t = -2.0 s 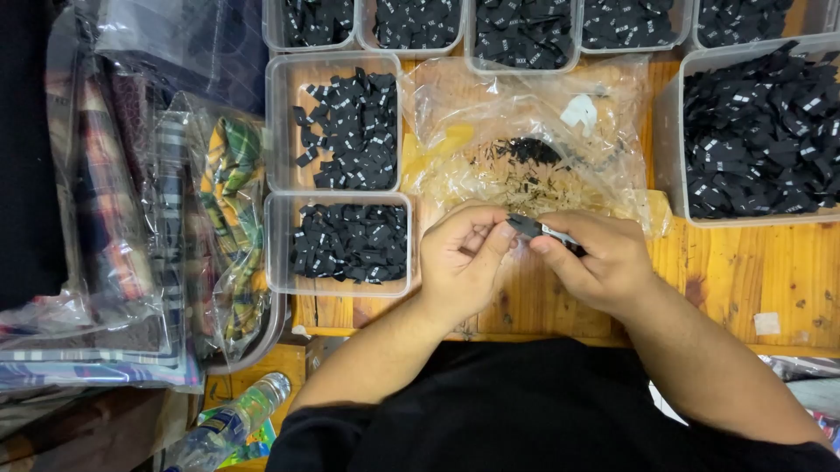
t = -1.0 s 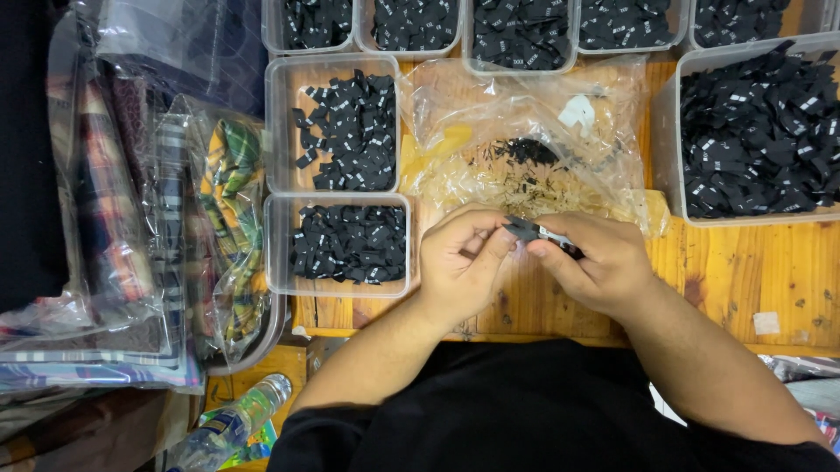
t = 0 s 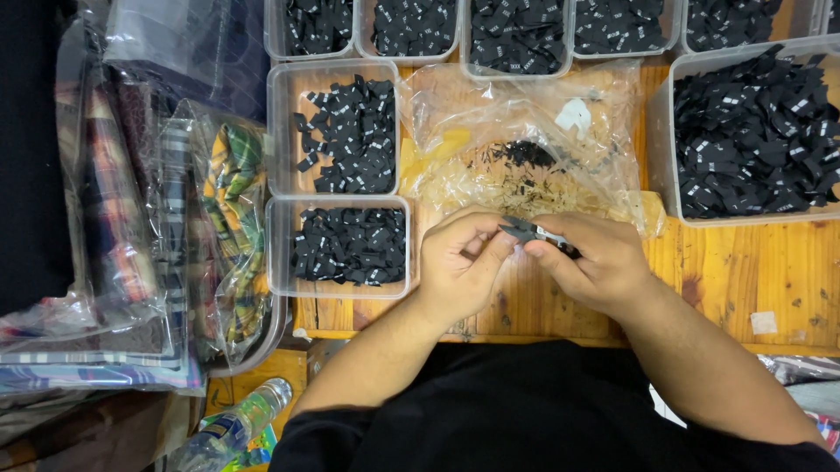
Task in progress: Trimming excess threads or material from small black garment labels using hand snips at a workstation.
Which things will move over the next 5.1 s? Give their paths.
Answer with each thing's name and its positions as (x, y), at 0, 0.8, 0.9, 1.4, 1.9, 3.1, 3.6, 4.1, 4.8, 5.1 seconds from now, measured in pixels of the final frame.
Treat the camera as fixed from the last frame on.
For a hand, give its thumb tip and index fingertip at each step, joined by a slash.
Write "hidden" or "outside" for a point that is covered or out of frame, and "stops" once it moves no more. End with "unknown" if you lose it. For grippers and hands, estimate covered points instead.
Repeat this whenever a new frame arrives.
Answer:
black metal thread snips: (539, 235) (554, 215) (556, 211) (547, 218) (536, 224) stops
small black garment label: (504, 227) (514, 215) (513, 214) (503, 210) (497, 212) stops
left hand: (518, 226)/(518, 228) (508, 221)/(513, 211) (506, 220)/(512, 204) (502, 216)/(503, 197) (495, 215)/(498, 207) stops
right hand: (530, 240)/(526, 228) (550, 217)/(542, 209) (556, 214)/(546, 209) (545, 220)/(536, 213) (536, 226)/(527, 223) stops

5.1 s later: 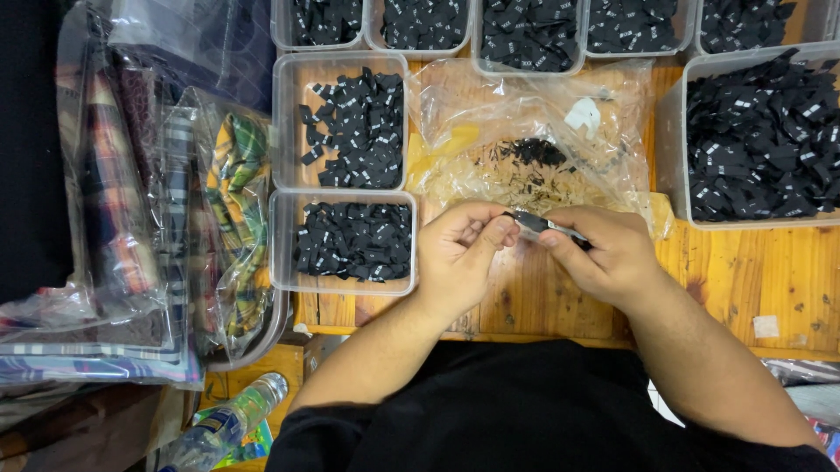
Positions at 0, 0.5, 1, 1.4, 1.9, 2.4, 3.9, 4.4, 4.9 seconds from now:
black metal thread snips: (549, 227) (548, 228) (548, 229) (549, 228) (549, 230) (563, 218) (564, 220) stops
small black garment label: (508, 214) (508, 214) (508, 214) (509, 217) (514, 219) (512, 212) (515, 215) (532, 225) (528, 217)
left hand: (508, 217)/(512, 211) (509, 218)/(513, 212) (508, 218)/(511, 212) (508, 219)/(510, 215) (511, 218)/(511, 212) (508, 212)/(513, 198) (511, 218)/(504, 202) (539, 233)/(527, 218) (524, 222)/(525, 209)
right hand: (547, 230)/(541, 226) (544, 231)/(539, 227) (543, 233)/(538, 228) (544, 236)/(539, 230) (546, 233)/(539, 229) (560, 215)/(550, 210) (544, 227)/(542, 216) stops

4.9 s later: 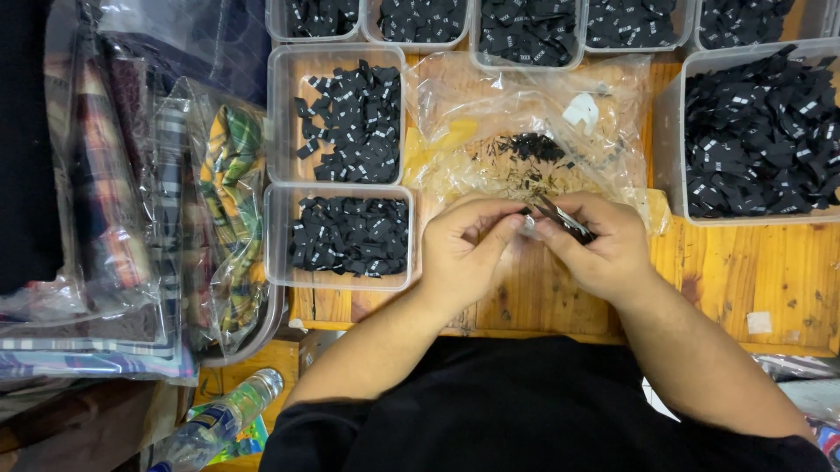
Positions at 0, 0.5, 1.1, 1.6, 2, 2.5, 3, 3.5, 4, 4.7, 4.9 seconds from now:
black metal thread snips: (564, 219) (542, 221) (539, 226) stops
small black garment label: (525, 211) (504, 204) (507, 214) (507, 215) (507, 215) (506, 216) (508, 221) stops
left hand: (522, 216)/(522, 203) (500, 206)/(499, 198) (507, 215)/(507, 209) (507, 214)/(508, 212) (508, 215)/(508, 213) (506, 216)/(508, 214) (511, 218)/(511, 218) (510, 220)/(512, 220) (515, 219)/(515, 224) stops
right hand: (539, 222)/(538, 214) (538, 221)/(532, 225) (532, 227)/(529, 233) stops

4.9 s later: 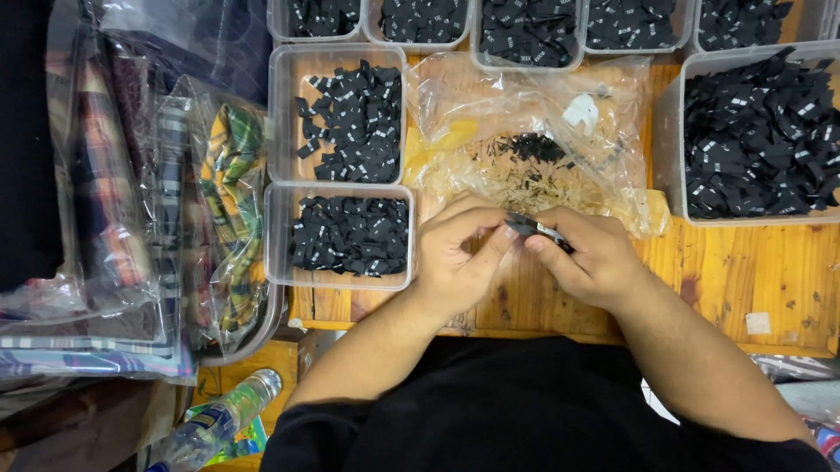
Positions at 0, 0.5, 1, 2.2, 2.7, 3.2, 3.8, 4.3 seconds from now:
black metal thread snips: (538, 231) (549, 219) (544, 221) (540, 224) (549, 195) (563, 208) (576, 209) (577, 209)
small black garment label: (508, 223) (514, 210) (513, 209) (510, 211) (511, 211) (522, 215) (536, 214) (538, 210)
left hand: (516, 220)/(515, 227) (509, 212)/(511, 212) (509, 212)/(510, 201) (509, 212)/(508, 208) (493, 207)/(511, 200) (508, 222)/(523, 204) (505, 225)/(517, 213) (528, 223)/(528, 207)
right hand: (532, 231)/(531, 235) (545, 218)/(539, 227) (538, 223)/(534, 224) (534, 221)/(531, 230) (563, 201)/(543, 213) (541, 213)/(538, 205) (554, 207)/(552, 203) (556, 204)/(555, 200)

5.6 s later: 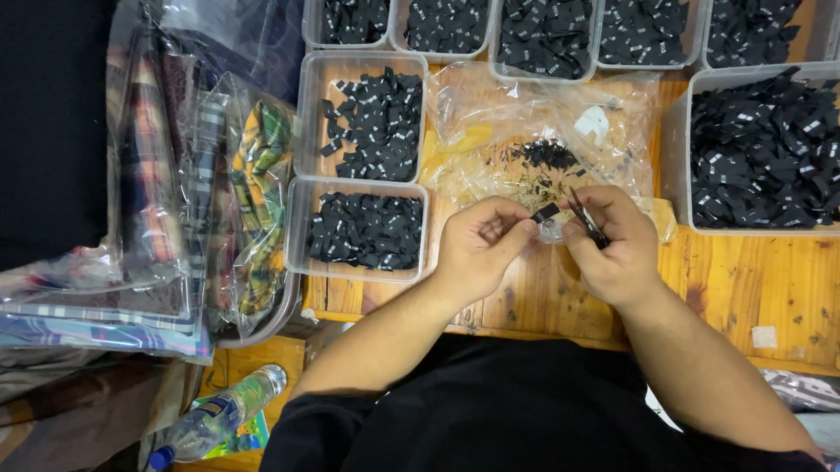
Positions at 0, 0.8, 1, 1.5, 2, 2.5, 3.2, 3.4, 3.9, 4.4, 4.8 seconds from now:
black metal thread snips: (587, 220) (590, 224) (591, 226) (603, 229) (600, 226) (598, 224) (600, 232) (627, 228) (758, 166) (742, 160) (694, 189)
small black garment label: (545, 212) (542, 217) (541, 218) (529, 216) (400, 175) (460, 100) hidden hidden hidden hidden hidden
left hand: (531, 222)/(532, 214) (531, 224)/(532, 215) (529, 225)/(530, 215) (513, 227)/(512, 223) (388, 185)/(394, 195) (440, 116)/(447, 117) (492, 41)/(506, 59) (558, 102)/(562, 61) (591, 233)/(599, 200) (575, 228)/(583, 207) (555, 211)/(567, 195)
right hand: (571, 219)/(566, 206) (572, 225)/(565, 214) (572, 223)/(567, 214) (580, 224)/(577, 214) (580, 223)/(577, 215) (580, 219)/(577, 212) (581, 224)/(589, 213) (604, 215)/(609, 198) (752, 175)/(757, 151) (738, 167)/(743, 151) (636, 196)/(634, 184)

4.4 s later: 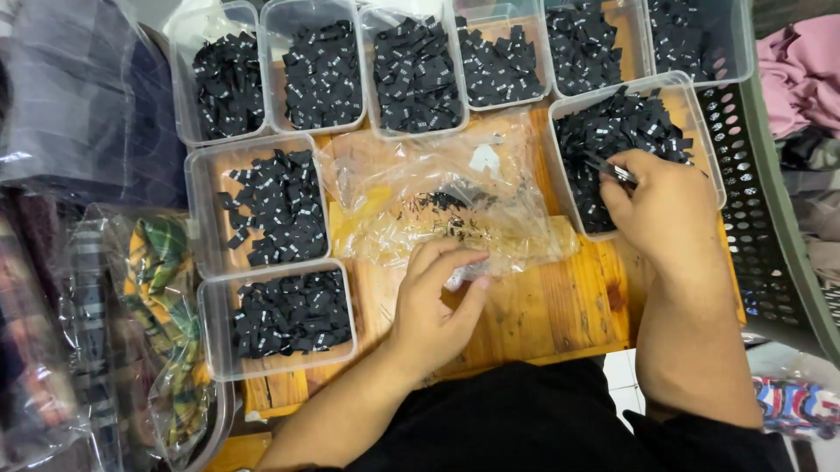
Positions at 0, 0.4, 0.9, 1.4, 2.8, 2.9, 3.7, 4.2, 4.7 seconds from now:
black metal thread snips: (613, 172) (576, 216) (504, 243) (497, 241) (480, 255) (486, 253) (504, 249) (497, 255) (464, 262)
small black garment label: hidden (523, 222) (456, 251) (444, 249) (463, 256) (462, 258) (464, 260) (457, 257) (443, 255)
left hand: (484, 278)/(487, 256) (464, 264)/(470, 248) (456, 260)/(447, 247) (438, 253)/(432, 245) (451, 258)/(448, 243) (454, 262)/(449, 247) (451, 264)/(450, 248) (450, 261)/(451, 249) (441, 256)/(443, 250)
right hand: (611, 179)/(612, 163) (531, 231)/(527, 220) (468, 253)/(467, 244) (486, 250)/(468, 238) (488, 255)/(464, 257) (486, 257)/(469, 250) (478, 258)/(476, 252) (471, 256)/(468, 251) (466, 270)/(459, 275)

